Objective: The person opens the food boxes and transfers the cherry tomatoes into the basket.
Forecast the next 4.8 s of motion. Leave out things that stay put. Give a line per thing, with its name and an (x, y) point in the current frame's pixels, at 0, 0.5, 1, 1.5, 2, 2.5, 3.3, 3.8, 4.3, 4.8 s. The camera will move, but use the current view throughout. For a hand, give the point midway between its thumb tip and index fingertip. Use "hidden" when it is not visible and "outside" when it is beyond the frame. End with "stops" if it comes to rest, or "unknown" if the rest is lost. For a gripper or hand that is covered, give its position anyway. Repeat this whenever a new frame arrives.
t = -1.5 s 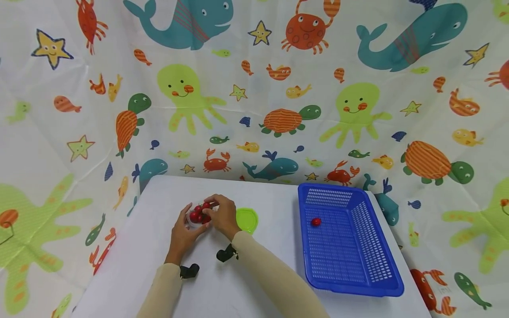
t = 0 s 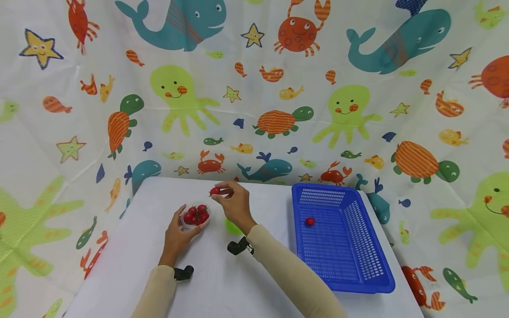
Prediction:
red cherry tomato: (215, 191) (222, 188) (239, 184) (254, 180) (266, 181) (277, 182) (297, 185) (304, 189) (314, 191) (321, 196)
right hand: (209, 189) (217, 187) (233, 183) (249, 180) (262, 180) (274, 182) (293, 185) (300, 188) (309, 191) (317, 196)

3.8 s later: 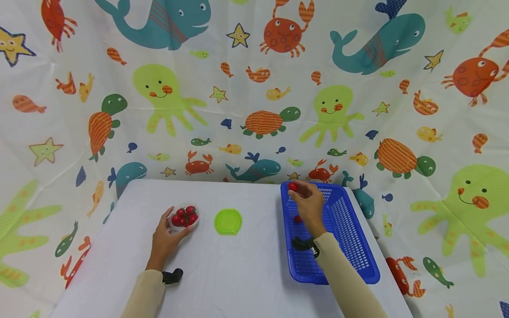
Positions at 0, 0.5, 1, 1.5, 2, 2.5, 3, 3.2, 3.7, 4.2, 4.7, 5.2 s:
red cherry tomato: (293, 187) (302, 189) (309, 194) (312, 198) (313, 202) (313, 206) (311, 210) stops
right hand: (289, 186) (297, 189) (305, 194) (309, 199) (310, 203) (309, 208) (308, 213) (307, 214) (307, 216) (308, 203) (289, 189) (259, 185)

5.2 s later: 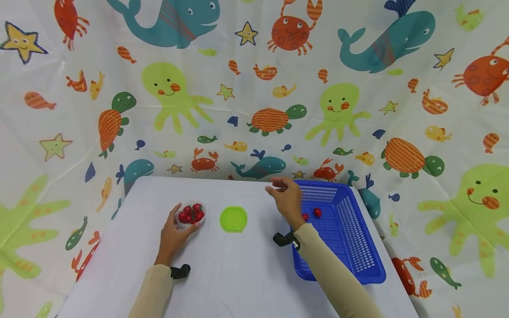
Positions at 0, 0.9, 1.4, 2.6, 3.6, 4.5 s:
right hand: (265, 182) (214, 191) (198, 199) (181, 210) (179, 211) (188, 205)

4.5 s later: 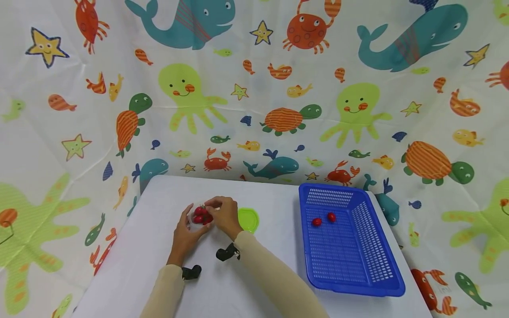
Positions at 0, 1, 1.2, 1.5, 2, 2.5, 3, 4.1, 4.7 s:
red cherry tomato with stem: (203, 212) (228, 203) (231, 202) (238, 200) (250, 198) (264, 197) (275, 198) (301, 201) (313, 203)
right hand: (200, 205) (224, 196) (228, 195) (234, 194) (247, 192) (263, 190) (276, 191) (303, 195) (316, 198)

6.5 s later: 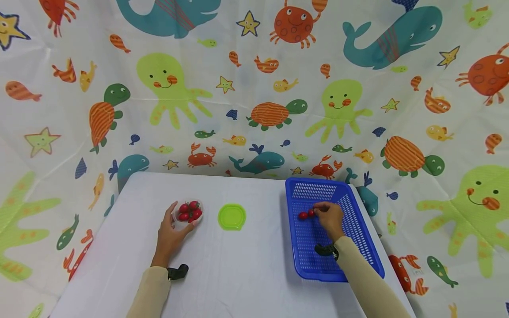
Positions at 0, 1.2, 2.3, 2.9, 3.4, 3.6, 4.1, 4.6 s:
right hand: (312, 209) (291, 192) (254, 190) (240, 190) (228, 192) (222, 192) (211, 195) (203, 199)

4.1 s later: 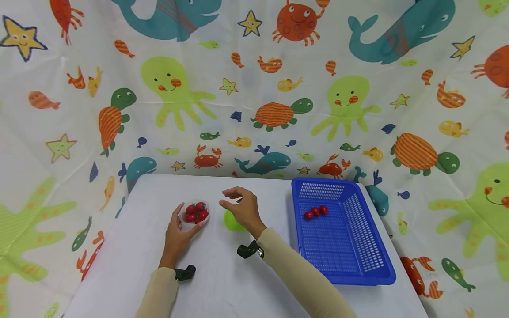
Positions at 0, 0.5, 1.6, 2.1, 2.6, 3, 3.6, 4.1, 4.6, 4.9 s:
right hand: (217, 197) (208, 200) (191, 203) (186, 205) (184, 205) (183, 206) (182, 207) (184, 205) (185, 202) (188, 201)

